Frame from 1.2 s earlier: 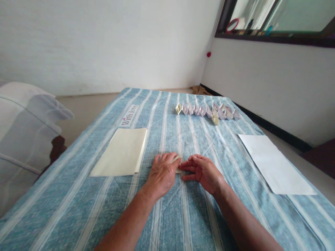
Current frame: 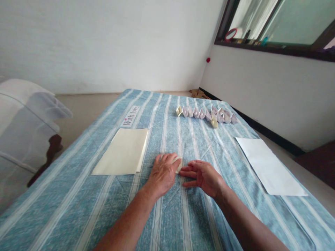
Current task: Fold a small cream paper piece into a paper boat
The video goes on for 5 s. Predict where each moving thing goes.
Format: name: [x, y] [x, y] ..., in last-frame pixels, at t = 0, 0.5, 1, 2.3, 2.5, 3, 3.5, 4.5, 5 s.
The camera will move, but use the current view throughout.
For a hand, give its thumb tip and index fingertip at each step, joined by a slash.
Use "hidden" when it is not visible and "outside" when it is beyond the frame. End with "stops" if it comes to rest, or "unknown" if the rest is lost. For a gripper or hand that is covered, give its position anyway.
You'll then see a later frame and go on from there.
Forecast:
small folded cream paper: [177, 166] [178, 164] [177, 165] [173, 164] [174, 166] [180, 174] [175, 172] [182, 161] [179, 152]
left hand: [175, 167]/[182, 163] [171, 166]/[180, 160] [170, 167]/[180, 160] [170, 175]/[172, 160] [173, 175]/[174, 163] [179, 176]/[176, 185] [173, 173]/[168, 184] [180, 165]/[184, 162] [183, 157]/[186, 155]
right hand: [190, 164]/[188, 164] [191, 152]/[191, 151] [189, 151]/[190, 153] [195, 171]/[190, 172] [194, 171]/[189, 172] [194, 173]/[190, 172] [194, 172]/[190, 171] [186, 173]/[186, 161] [186, 159]/[182, 155]

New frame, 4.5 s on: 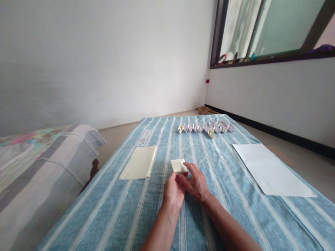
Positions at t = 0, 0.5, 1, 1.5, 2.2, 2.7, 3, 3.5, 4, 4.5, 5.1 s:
small folded cream paper: [179, 166] [178, 159] [181, 164] [184, 163] [184, 165] [185, 161] [185, 162] [185, 161] [184, 163] stops
left hand: [179, 170]/[181, 167] [181, 163]/[183, 161] [185, 172]/[185, 179] [178, 167]/[183, 165] [180, 165]/[182, 170] [183, 164]/[184, 165] [182, 163]/[183, 164] [182, 162]/[182, 163] [180, 163]/[180, 165] [178, 163]/[176, 165] [178, 163]/[175, 165]
right hand: [183, 175]/[182, 165] [183, 165]/[181, 162] [189, 163]/[185, 163] [191, 166]/[185, 162] [191, 167]/[186, 168] [189, 164]/[188, 165] [189, 164]/[189, 165] [188, 164]/[188, 165] stops

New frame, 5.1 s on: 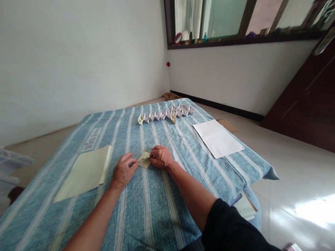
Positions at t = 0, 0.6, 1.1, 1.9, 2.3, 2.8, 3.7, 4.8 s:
left hand: [138, 161]/[137, 164] [135, 166]/[137, 169] [133, 166]/[135, 170] [139, 161]/[140, 165] [139, 161]/[140, 166] [139, 161]/[140, 166] stops

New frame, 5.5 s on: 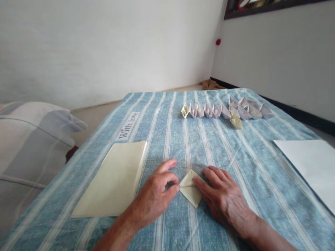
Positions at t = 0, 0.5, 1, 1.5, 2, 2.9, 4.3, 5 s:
left hand: [173, 184]/[178, 189] [177, 181]/[177, 189] [178, 184]/[187, 181] [186, 202]/[196, 176] [186, 202]/[195, 177] [185, 203]/[197, 182] stops
right hand: [203, 186]/[194, 181] [203, 186]/[193, 180] [202, 185]/[193, 179] [200, 185]/[194, 181] [209, 181]/[207, 185] [207, 191]/[200, 185] [208, 192]/[203, 192] [205, 191]/[198, 184]

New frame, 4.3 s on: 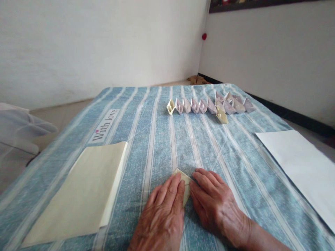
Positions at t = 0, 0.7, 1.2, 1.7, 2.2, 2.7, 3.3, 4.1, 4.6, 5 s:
small folded cream paper: [184, 186] [183, 186] [182, 187] [179, 187] stops
left hand: [170, 207]/[185, 183] [170, 207]/[185, 183] [173, 208]/[183, 183] [176, 210]/[181, 185] [176, 212]/[179, 183] [173, 223]/[171, 192] [186, 235]/[184, 197] [189, 236]/[185, 196] stops
right hand: [195, 192]/[189, 193] [192, 193]/[184, 185] [193, 192]/[185, 188] [192, 193]/[185, 186] [192, 193]/[181, 185] [191, 192]/[181, 185] [191, 194]/[181, 185] [191, 192]/[183, 185] [200, 186]/[195, 182] [195, 193]/[187, 186]

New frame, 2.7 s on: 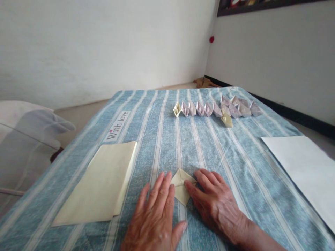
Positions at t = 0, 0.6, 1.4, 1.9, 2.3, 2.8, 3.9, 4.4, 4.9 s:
small folded cream paper: [182, 186] [182, 184] [183, 183] [184, 184] [184, 185] [184, 185] [184, 184] [184, 184] [184, 202]
left hand: [177, 218]/[176, 189] [189, 230]/[188, 195] [192, 232]/[189, 194] [193, 232]/[190, 195] [193, 232]/[189, 195] [193, 230]/[190, 195] [191, 218]/[188, 193] [182, 180]/[185, 169] [181, 191]/[183, 192]
right hand: [195, 191]/[186, 184] [195, 192]/[185, 183] [194, 190]/[187, 183] [204, 186]/[198, 181] [199, 192]/[191, 185] [205, 182]/[201, 185] [203, 182]/[199, 187] [202, 181]/[199, 185] [201, 189]/[200, 171]

